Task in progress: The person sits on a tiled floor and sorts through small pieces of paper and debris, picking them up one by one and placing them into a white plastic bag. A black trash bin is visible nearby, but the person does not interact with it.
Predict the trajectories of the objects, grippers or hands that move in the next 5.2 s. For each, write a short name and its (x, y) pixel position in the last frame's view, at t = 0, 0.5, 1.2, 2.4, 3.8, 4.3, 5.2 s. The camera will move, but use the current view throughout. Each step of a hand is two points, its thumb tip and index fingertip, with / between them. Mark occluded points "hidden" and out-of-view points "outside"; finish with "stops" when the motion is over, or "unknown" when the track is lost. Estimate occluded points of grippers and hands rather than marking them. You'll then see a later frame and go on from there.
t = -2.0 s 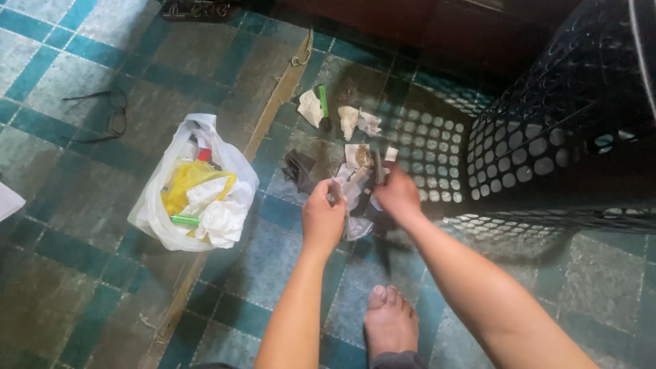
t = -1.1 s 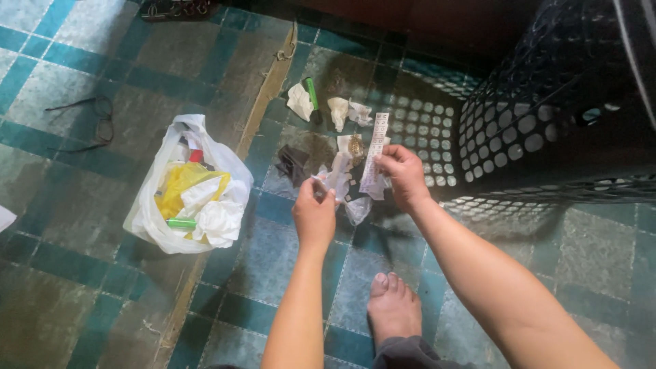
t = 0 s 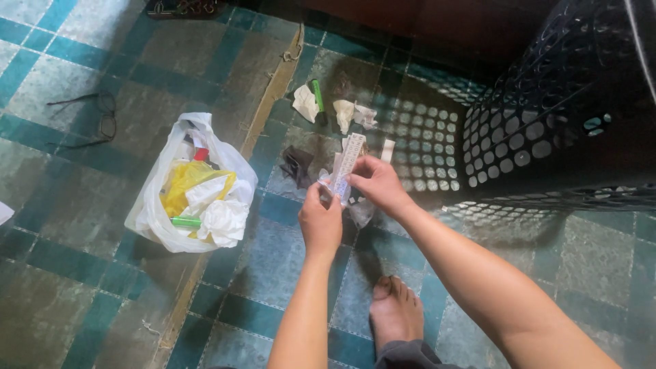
crumpled clear plastic wrapper: (334, 187) (334, 188) (334, 192) (334, 186) (343, 186) (331, 183) (316, 191)
long printed paper strip: (347, 162) (347, 157) (338, 167) (344, 175) (348, 183) (333, 178) hidden
short white paper strip: (387, 151) (387, 151) (387, 151) (387, 151) (374, 158) (370, 148) (329, 152)
left hand: (337, 196)/(328, 182) (339, 197)/(330, 183) (340, 200)/(331, 185) (339, 198)/(330, 179) (358, 187)/(343, 182) (338, 178)/(331, 175) (315, 178)/(305, 173)
right hand: (347, 178)/(349, 172) (349, 164)/(353, 164) (346, 168)/(351, 138) (353, 186)/(335, 160) (373, 177)/(384, 171) (381, 160)/(384, 161) (332, 165)/(332, 154)

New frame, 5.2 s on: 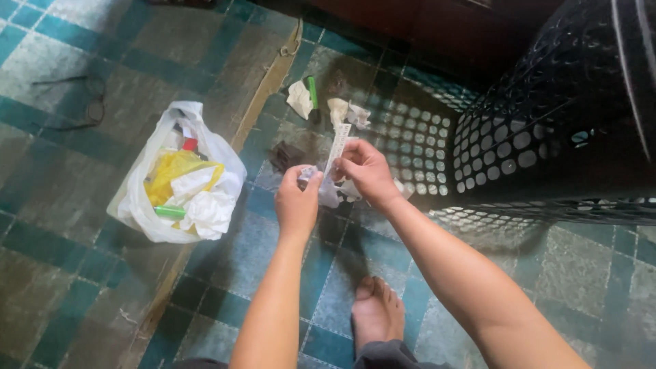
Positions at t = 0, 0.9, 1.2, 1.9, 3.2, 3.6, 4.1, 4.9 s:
white plastic bag: (179, 177) (179, 177) (179, 177) (179, 177) (143, 189) (141, 187) (146, 186) (142, 189)
crumpled clear plastic wrapper: (320, 187) (319, 189) (319, 187) (247, 184) (167, 221) (163, 221) hidden hidden
left hand: (319, 174)/(309, 168) (321, 179)/(311, 174) (316, 183)/(303, 161) (264, 197)/(233, 151) (153, 234)/(144, 219) (163, 226)/(147, 226) (144, 218)/(123, 200) (162, 244)/(159, 236)
right hand: (337, 161)/(338, 151) (332, 198)/(332, 171) (337, 196)/(330, 176) (266, 184)/(246, 158) (191, 225)/(171, 194) (176, 225)/(176, 206) (201, 217)/(185, 210) (197, 235)/(184, 223)

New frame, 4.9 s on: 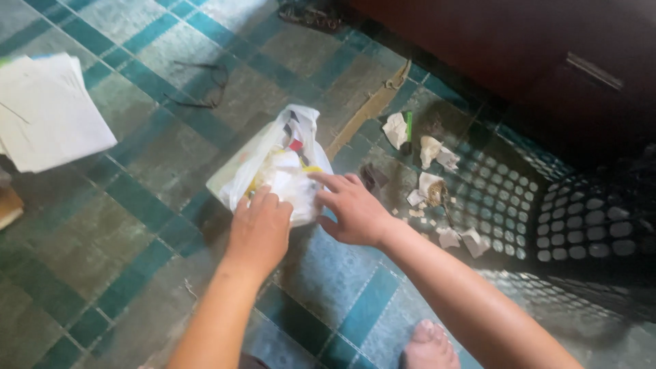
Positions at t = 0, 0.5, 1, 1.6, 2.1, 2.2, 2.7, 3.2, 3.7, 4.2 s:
white plastic bag: (274, 169) (271, 165) (279, 166) (278, 164) (276, 164) (275, 162) (274, 168) (292, 169) stops
left hand: (288, 221)/(286, 214) (289, 237)/(281, 215) (278, 219)/(268, 211) (281, 220)/(274, 208) (306, 197)/(290, 193) (309, 195)/(295, 185) (342, 190)/(329, 140) (391, 195)/(387, 153) (392, 218)/(387, 183) (389, 217)/(380, 185)
right hand: (323, 222)/(318, 208) (323, 220)/(321, 214) (334, 212)/(321, 198) (330, 205)/(323, 203) (333, 198)/(319, 186) (334, 198)/(318, 173) (370, 177)/(380, 130) (444, 164)/(444, 141) (416, 188)/(403, 180) (409, 186)/(392, 183)

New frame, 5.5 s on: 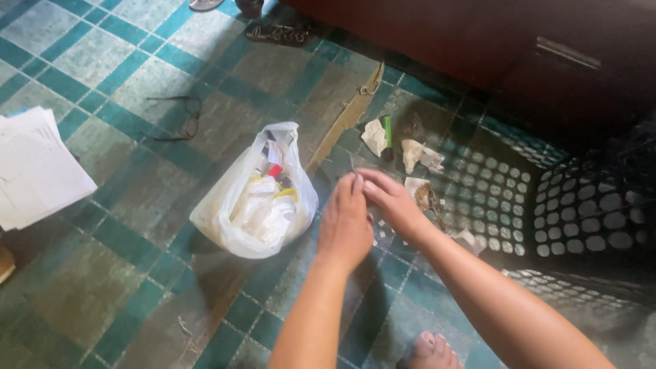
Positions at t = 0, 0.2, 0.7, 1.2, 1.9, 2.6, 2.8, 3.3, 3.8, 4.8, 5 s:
dark gray cloth scrap: (364, 195) (351, 182) (291, 185) (272, 191) (270, 180) (271, 189) stops
tangled golden-brown clump: (425, 197) (425, 197) (425, 197) (425, 197) (425, 197) (425, 197) (425, 197) (428, 198) (424, 195) (376, 174) (341, 168)
left hand: (365, 216)/(358, 178) (350, 198)/(344, 158) (287, 194)/(285, 183) (270, 231)/(259, 223) (278, 206)/(268, 199) (375, 208)/(369, 175) (399, 217)/(394, 182) (425, 235)/(419, 200) (424, 242)/(418, 206) (381, 186)/(376, 164) (338, 179)/(334, 164)
right hand: (368, 185)/(357, 172) (354, 171)/(344, 150) (292, 192)/(284, 163) (300, 223)/(289, 216) (322, 214)/(306, 185) (427, 169)/(414, 161) (439, 175)/(429, 169) (441, 202)/(438, 192) (427, 210)/(427, 198) (406, 191)/(387, 182) (373, 188)/(349, 176)

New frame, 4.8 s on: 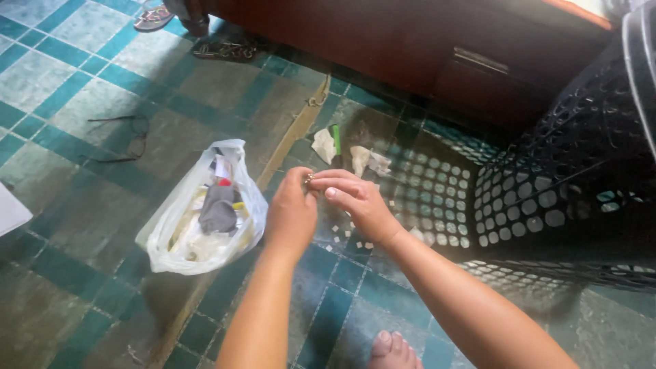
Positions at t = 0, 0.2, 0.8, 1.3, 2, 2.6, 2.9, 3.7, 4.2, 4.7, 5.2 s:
tangled golden-brown clump: (309, 181) (273, 177) (228, 218) (230, 226) (216, 223) stops
tiny white paper scrap: hidden hidden hidden hidden hidden hidden (343, 248) (336, 231) (331, 229) (326, 226) (280, 202)
left hand: (312, 192)/(306, 172) (269, 188)/(264, 174) (206, 223)/(210, 208) (217, 237)/(204, 233) (188, 226)/(170, 234) (231, 230)/(217, 233) (261, 234)/(256, 234) (323, 263)/(319, 239) (322, 265)/(318, 240) (316, 234)/(316, 228) (267, 206)/(269, 209)
right hand: (329, 193)/(314, 187) (294, 193)/(275, 184) (235, 237)/(215, 210) (245, 247)/(233, 238) (235, 245)/(229, 244) (308, 220)/(295, 210) (348, 216)/(342, 208) (335, 241)/(334, 230) (335, 237)/(337, 236) (327, 224)/(326, 227) (277, 201)/(277, 203)

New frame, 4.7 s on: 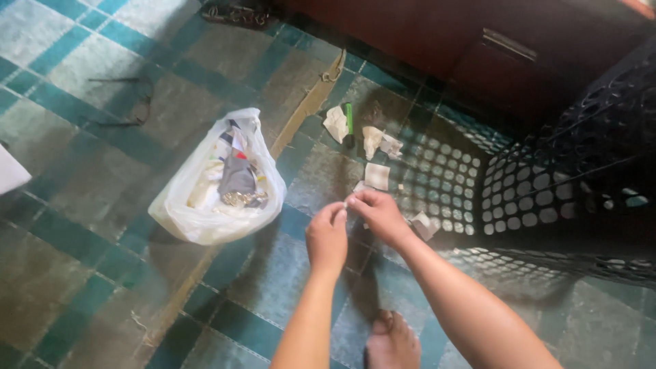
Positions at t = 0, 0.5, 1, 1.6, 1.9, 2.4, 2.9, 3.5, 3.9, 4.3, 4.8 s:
tiny white paper scrap: (346, 204) (302, 176) (249, 177) (247, 188) stops
tiny white paper scrap: (343, 205) (343, 205) (343, 205) (343, 205) (343, 205) (343, 205) (343, 205) (340, 202) (337, 200) (332, 194) (307, 171)
left hand: (342, 211)/(341, 205) (297, 180)/(298, 183) (243, 181)/(241, 183) (245, 184)/(243, 183) (288, 191)/(286, 187) (328, 211)/(326, 207) (335, 214)/(332, 206) (333, 213)/(331, 207) (335, 206)/(333, 201) (328, 195)/(327, 197) (302, 173)/(302, 174)
right hand: (351, 202)/(348, 205) (308, 176)/(305, 178) (255, 175)/(249, 174) (281, 173)/(275, 169) (306, 180)/(301, 175) (349, 199)/(347, 195) (348, 207)/(347, 201) (342, 204)/(344, 201) (343, 194)/(342, 197) (335, 193)/(335, 194) (311, 170)/(312, 172)

